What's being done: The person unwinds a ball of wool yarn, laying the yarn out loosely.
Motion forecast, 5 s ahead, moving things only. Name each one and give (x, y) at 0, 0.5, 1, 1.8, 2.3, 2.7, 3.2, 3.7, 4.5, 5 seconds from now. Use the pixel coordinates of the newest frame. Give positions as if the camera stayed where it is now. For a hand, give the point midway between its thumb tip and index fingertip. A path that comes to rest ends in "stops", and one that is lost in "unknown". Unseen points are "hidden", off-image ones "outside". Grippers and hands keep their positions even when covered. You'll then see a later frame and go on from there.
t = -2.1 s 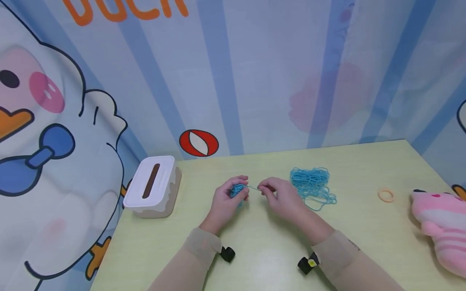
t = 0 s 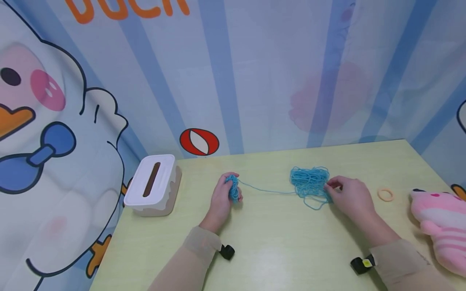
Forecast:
blue wool yarn ball: (233, 188) (242, 192) (237, 197) (230, 188) (229, 187) (226, 186) (235, 189) (237, 189) (235, 191) (228, 187)
left hand: (234, 175) (245, 179) (243, 182) (239, 180) (233, 177) (234, 177) (239, 176) (241, 178) (237, 178) (229, 175)
right hand: (318, 182) (256, 180) (261, 178) (303, 175) (321, 175) (328, 182) (289, 180) (252, 190) (289, 173) (319, 172)

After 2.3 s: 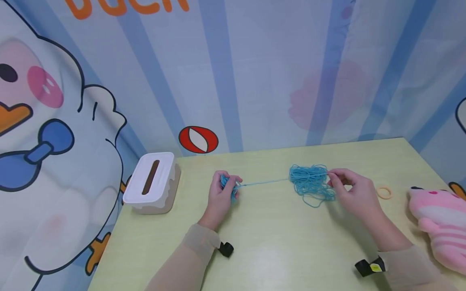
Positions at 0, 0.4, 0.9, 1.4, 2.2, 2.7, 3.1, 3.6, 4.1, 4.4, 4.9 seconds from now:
right hand: (320, 173) (327, 179) (288, 178) (251, 188) (288, 170) (318, 170) (325, 181) (268, 184) (251, 189) (265, 183) (301, 175)

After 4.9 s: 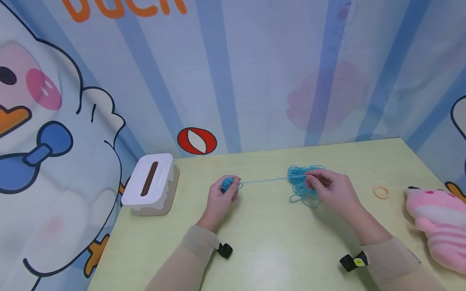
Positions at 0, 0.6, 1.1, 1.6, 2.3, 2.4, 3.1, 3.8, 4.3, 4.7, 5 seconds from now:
left hand: (238, 177) (229, 174) (235, 175) (238, 175) (234, 175) (233, 175) (232, 174) (232, 173) (232, 173) (232, 174) (236, 175)
right hand: (300, 176) (323, 180) (272, 181) (251, 188) (300, 172) (305, 172) (322, 182) (250, 202) (250, 205) (274, 182) (294, 172)

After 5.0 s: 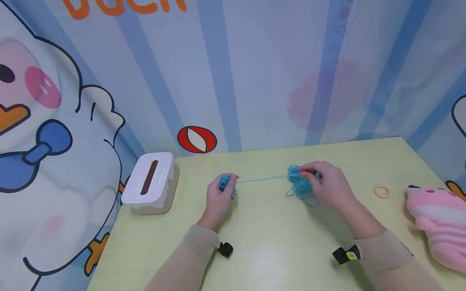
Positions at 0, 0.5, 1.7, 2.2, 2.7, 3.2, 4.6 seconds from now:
right hand: (295, 171) (323, 173) (255, 184) (289, 179) (316, 178) (304, 179) (297, 176)

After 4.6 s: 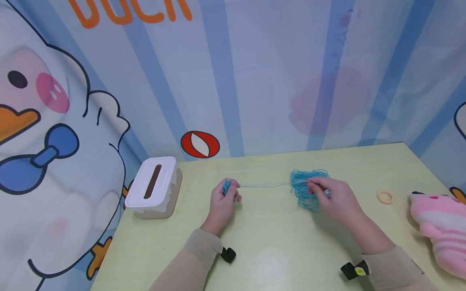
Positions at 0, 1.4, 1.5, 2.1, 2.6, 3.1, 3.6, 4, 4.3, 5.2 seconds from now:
right hand: (300, 181) (249, 193) (252, 192) (297, 181) (323, 184) (316, 181) (242, 198) (257, 187) (279, 177) (328, 180)

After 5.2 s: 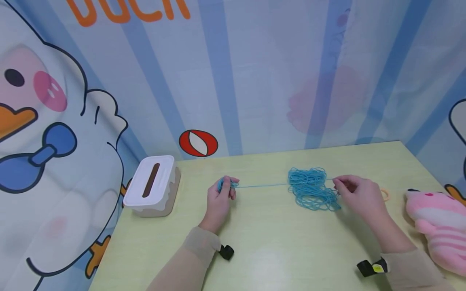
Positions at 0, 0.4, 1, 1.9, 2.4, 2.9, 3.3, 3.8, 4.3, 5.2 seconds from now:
blue wool yarn ball: (225, 185) (227, 185) (228, 186) (231, 185) (229, 183) (233, 184) (236, 186) (240, 183) (238, 181) (234, 182)
right hand: (325, 178) (318, 180) (245, 191) (306, 172) (332, 178) (302, 174) (248, 187) (273, 182) (298, 179) (308, 180)

